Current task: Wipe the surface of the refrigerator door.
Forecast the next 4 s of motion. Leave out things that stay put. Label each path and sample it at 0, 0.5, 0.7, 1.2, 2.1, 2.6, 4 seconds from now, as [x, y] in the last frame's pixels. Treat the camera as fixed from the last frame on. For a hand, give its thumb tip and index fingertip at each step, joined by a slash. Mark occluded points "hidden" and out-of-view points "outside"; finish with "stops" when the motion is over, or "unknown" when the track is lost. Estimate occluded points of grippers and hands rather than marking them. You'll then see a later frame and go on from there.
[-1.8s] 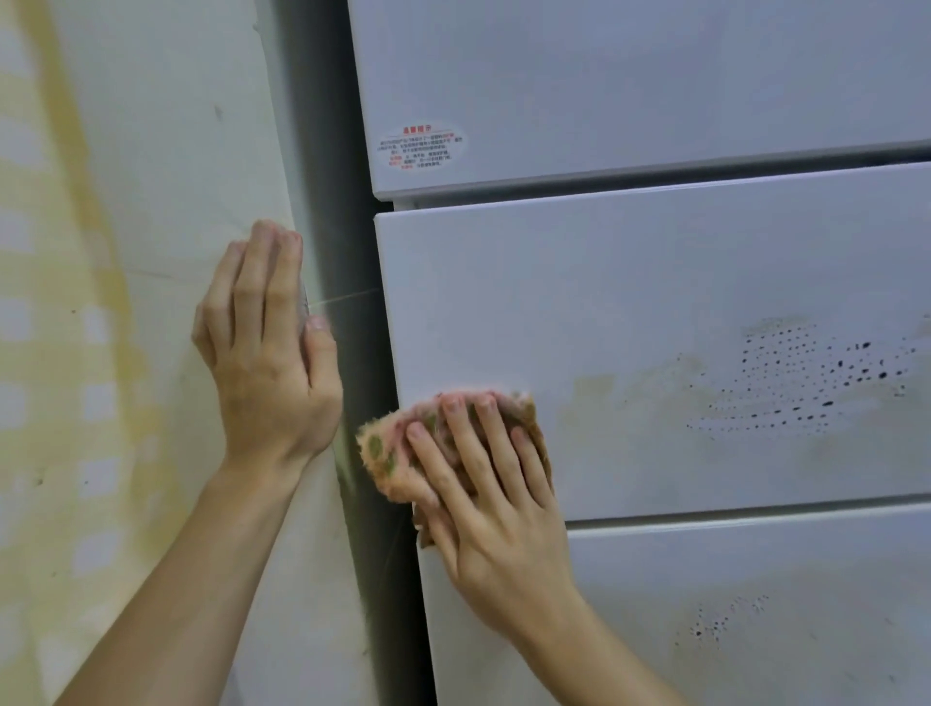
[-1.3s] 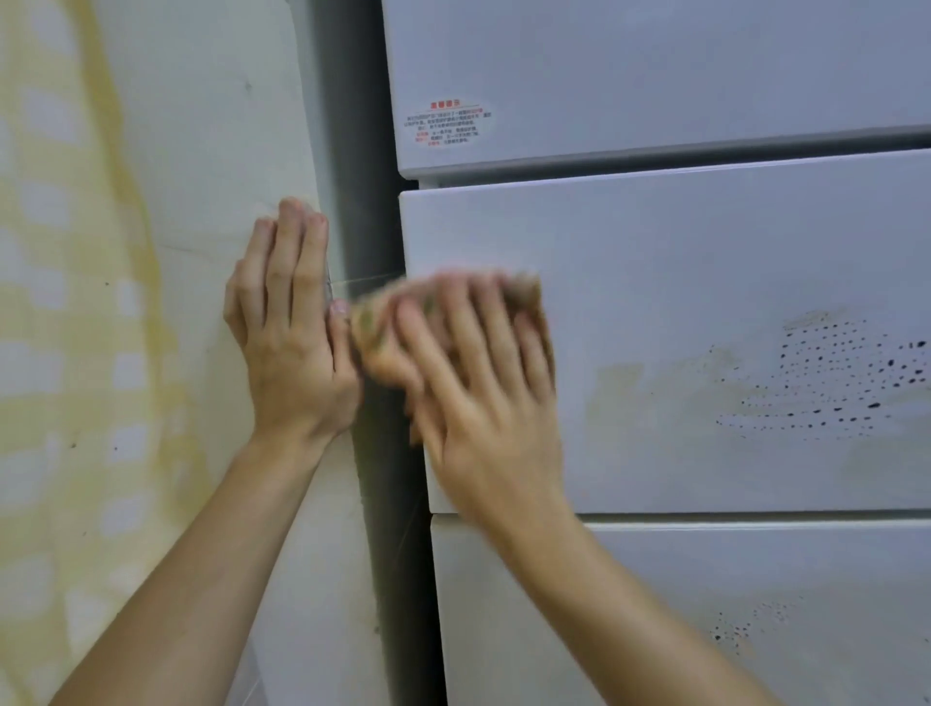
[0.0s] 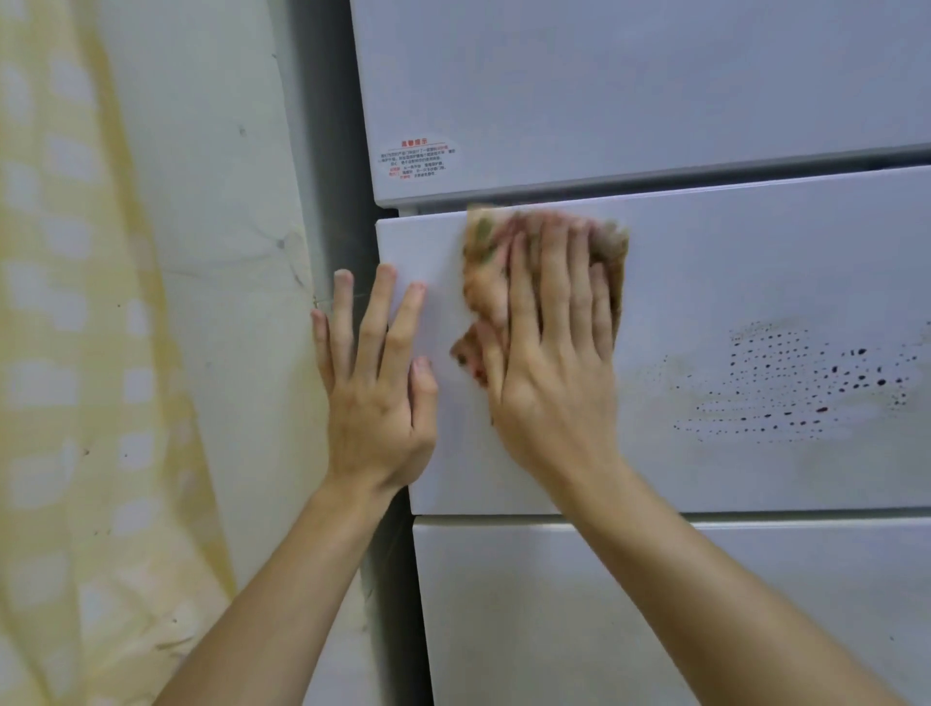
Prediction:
pink leaf-patterned cloth: [541, 284] [574, 316] [576, 314] [634, 271] [689, 283] [764, 270] [881, 427]
left hand: [413, 355]/[405, 283] [449, 361]/[432, 281] [451, 367]/[441, 286] [477, 365]/[455, 289] [535, 357]/[540, 275] [594, 378]/[576, 296] [693, 374]/[690, 286]
right hand: [497, 313]/[540, 242] [547, 333]/[569, 259] [544, 337]/[563, 264] [605, 302]/[627, 222] [660, 315]/[678, 234] [743, 293]/[756, 221] [834, 441]/[886, 368]

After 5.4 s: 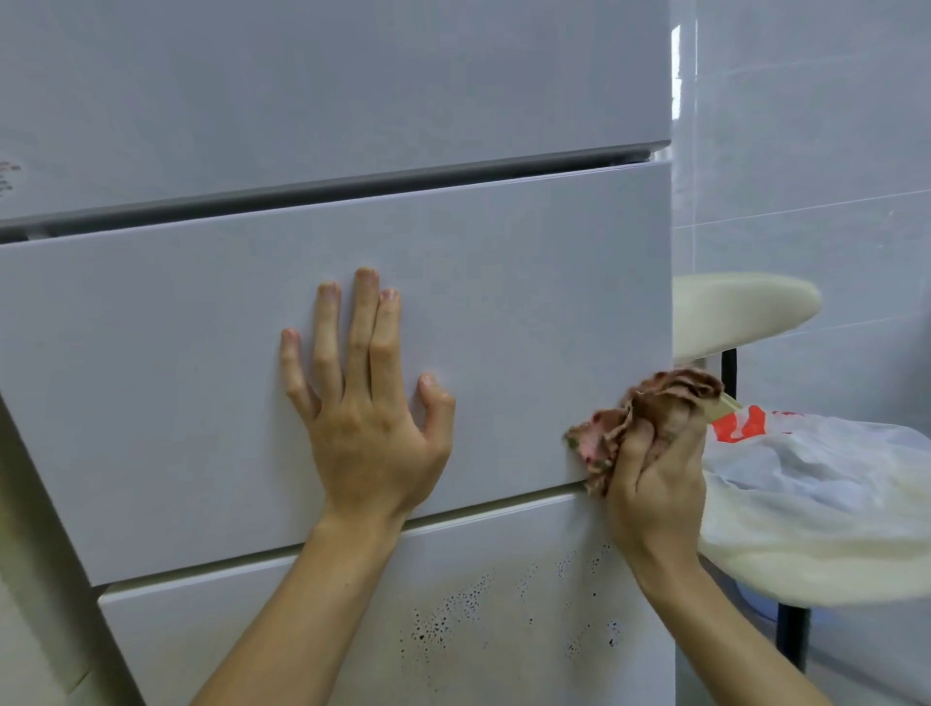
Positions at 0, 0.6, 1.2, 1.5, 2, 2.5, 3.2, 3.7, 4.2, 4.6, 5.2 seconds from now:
pink leaf-patterned cloth: [652, 419] [644, 379] [587, 297] [568, 387] [538, 320] [362, 527] [275, 698] outside outside [338, 677] [276, 683]
left hand: [416, 368]/[377, 290] [415, 370]/[377, 292] [408, 380]/[382, 299] [408, 381]/[382, 304] [418, 390]/[399, 317] [310, 470]/[341, 457] [178, 574]/[253, 544] [203, 573]/[206, 614] [192, 604]/[219, 625] [205, 643]/[227, 512] [109, 605]/[143, 534]
right hand: [639, 420]/[670, 391] [644, 372]/[676, 351] [558, 314]/[592, 255] [520, 431]/[573, 366] [519, 352]/[537, 292] [349, 632]/[465, 424] [349, 500]/[332, 543] [326, 688]/[413, 627] outside [400, 671]/[415, 468] [405, 591]/[435, 459]

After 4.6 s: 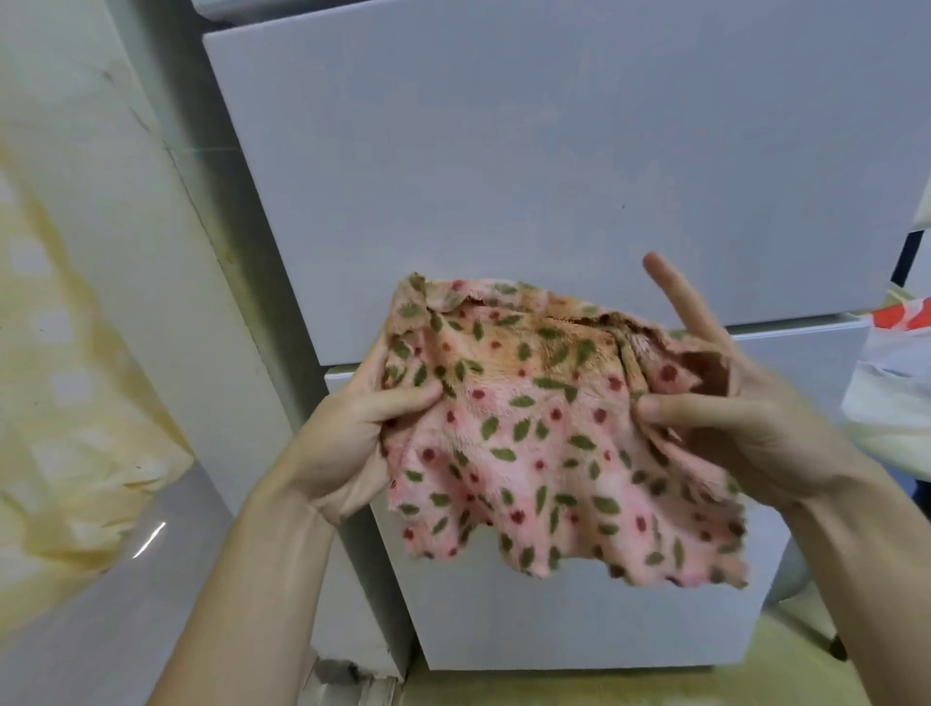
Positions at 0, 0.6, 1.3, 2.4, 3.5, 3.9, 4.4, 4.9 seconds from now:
pink leaf-patterned cloth: [556, 434] [513, 426] [513, 393] [538, 438] [531, 383] [504, 294] [357, 113] [487, 306]
left hand: [443, 398]/[438, 309] [375, 356]/[382, 312] [355, 347]/[348, 326] [487, 319]/[531, 322] [487, 341]/[485, 334] [437, 259]/[421, 247] [225, 212]/[175, 155] [360, 260]/[310, 190]
right hand: [627, 426]/[631, 271] [654, 354]/[654, 263] [657, 345]/[654, 305] [604, 320]/[591, 440] [587, 332]/[584, 335] [468, 309]/[467, 258] [299, 135]/[312, 38] [449, 327]/[454, 263]

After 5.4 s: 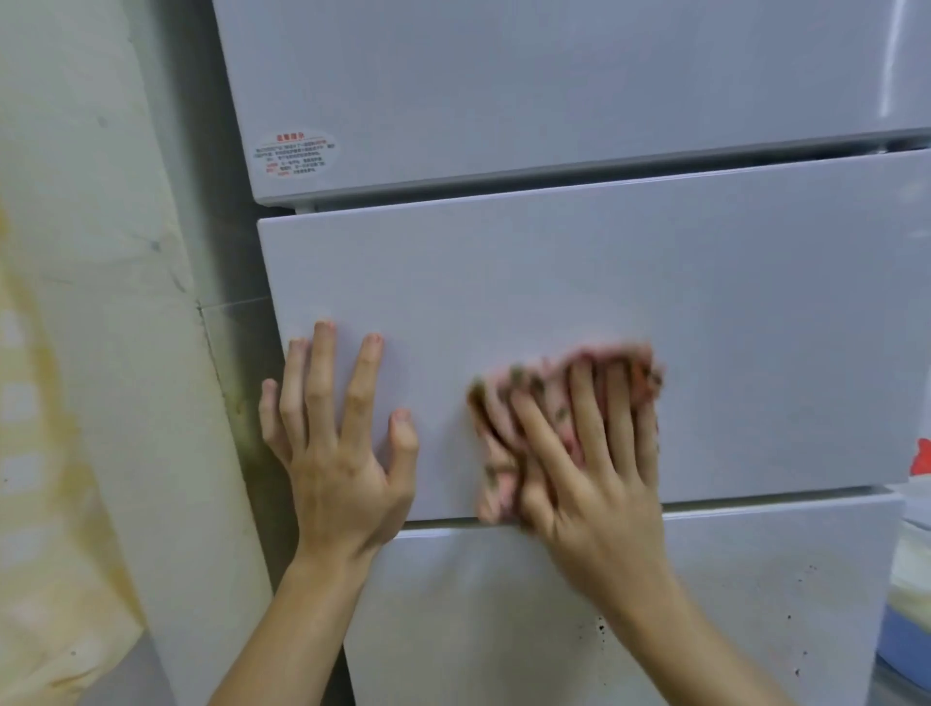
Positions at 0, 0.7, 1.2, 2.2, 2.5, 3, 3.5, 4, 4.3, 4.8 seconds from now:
pink leaf-patterned cloth: [564, 425] [539, 279] [683, 360] [802, 365] [872, 356] [871, 449] [542, 357] [639, 321] [428, 319] [438, 317]
left hand: [392, 406]/[364, 338] [384, 413]/[357, 338] [432, 414]/[397, 349] [537, 405]/[516, 330] [536, 404]/[514, 330] [536, 406]/[513, 330] [382, 417]/[349, 343] [340, 436]/[303, 366] [267, 427]/[237, 362] [260, 433]/[237, 368]
right hand: [542, 452]/[532, 383] [495, 303]/[509, 218] [639, 380]/[664, 302] [756, 383]/[780, 308] [823, 355]/[875, 286] [819, 442]/[898, 413] [490, 377]/[501, 301] [581, 335]/[628, 255] [382, 336]/[380, 262] [408, 330]/[414, 247]

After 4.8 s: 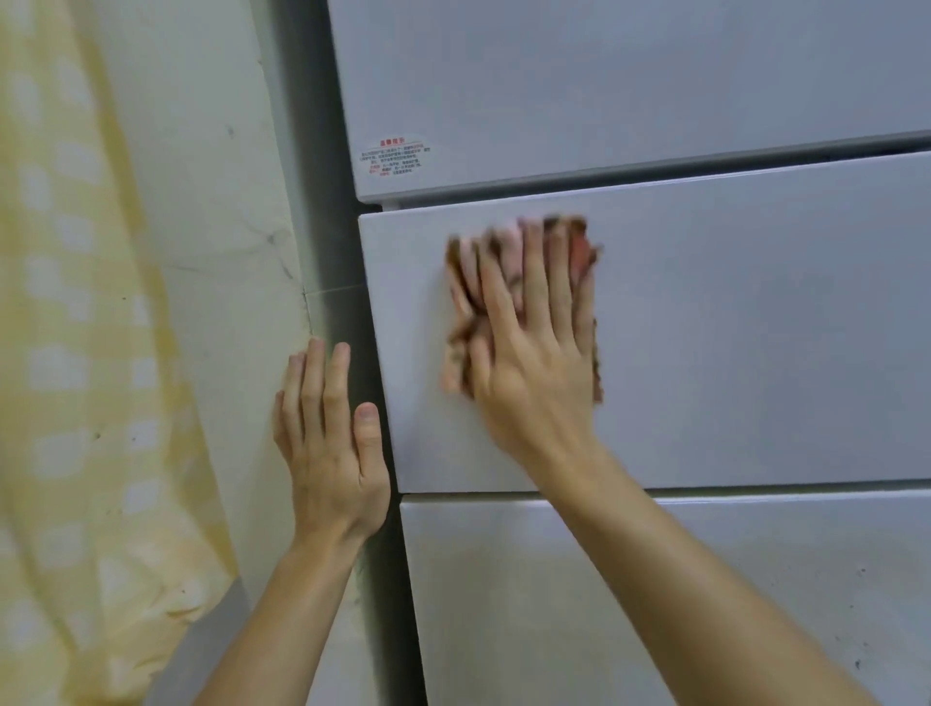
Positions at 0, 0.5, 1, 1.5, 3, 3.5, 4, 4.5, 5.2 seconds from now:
pink leaf-patterned cloth: [521, 303] [477, 465] outside [600, 422] [591, 457] [426, 420] [529, 554] [464, 553] [449, 542]
left hand: [356, 404]/[336, 346] [364, 404]/[335, 349] [485, 415]/[456, 358] [485, 417]/[453, 359] [414, 456]/[376, 397] [347, 437]/[324, 380] [398, 521]/[374, 463] [361, 542]/[325, 490] [359, 557]/[334, 505]
right hand: [493, 314]/[502, 239] [461, 480]/[429, 430] [899, 420]/outside [571, 430]/[556, 372] [562, 478]/[567, 416] [426, 440]/[398, 385] [530, 577]/[504, 518] [442, 569]/[438, 519] [426, 547]/[433, 499]

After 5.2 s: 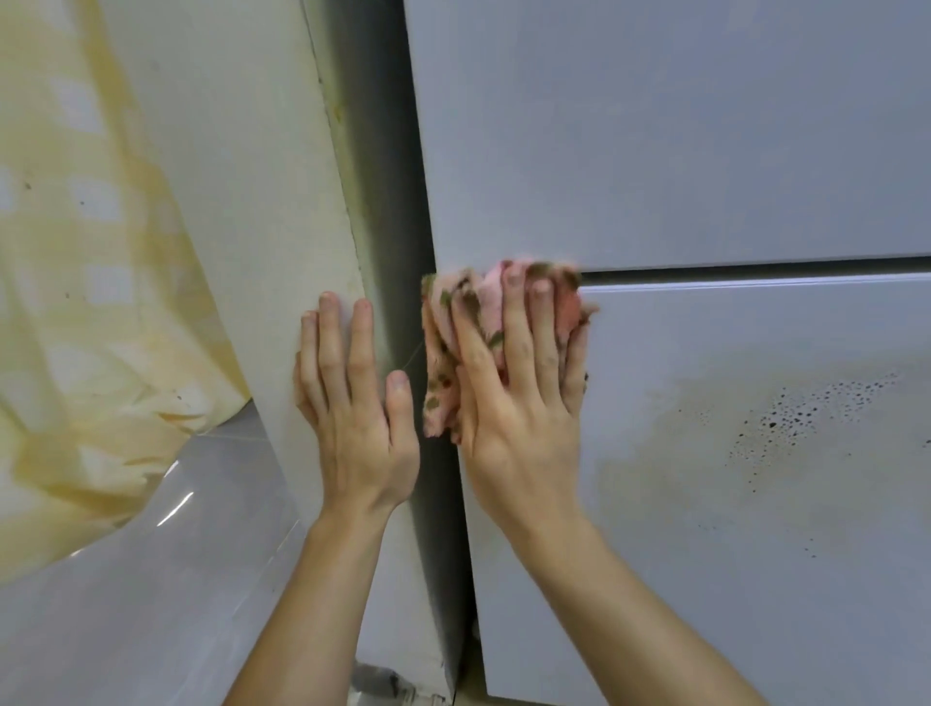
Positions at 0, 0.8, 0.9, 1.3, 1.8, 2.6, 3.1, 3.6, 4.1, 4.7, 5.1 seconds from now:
pink leaf-patterned cloth: [503, 342] [480, 421] [482, 509] [605, 370] [594, 561] [634, 527] [754, 466] [849, 343] [858, 424] [916, 489] outside
left hand: [387, 367]/[353, 306] [374, 377]/[355, 313] [376, 376]/[355, 314] [406, 378]/[361, 317] [476, 390]/[428, 324] [541, 416]/[520, 346] [593, 419]/[598, 344] [599, 419]/[604, 337] [672, 427]/[694, 344] [720, 424]/[725, 338] [754, 428]/[788, 334]
right hand: [473, 350]/[483, 286] [450, 443]/[449, 378] [468, 536]/[443, 481] [600, 389]/[581, 322] [582, 587]/[566, 535] [617, 541]/[607, 486] [709, 486]/[731, 412] [799, 386]/[830, 291] [836, 437]/[843, 356] [860, 501]/[899, 424] outside

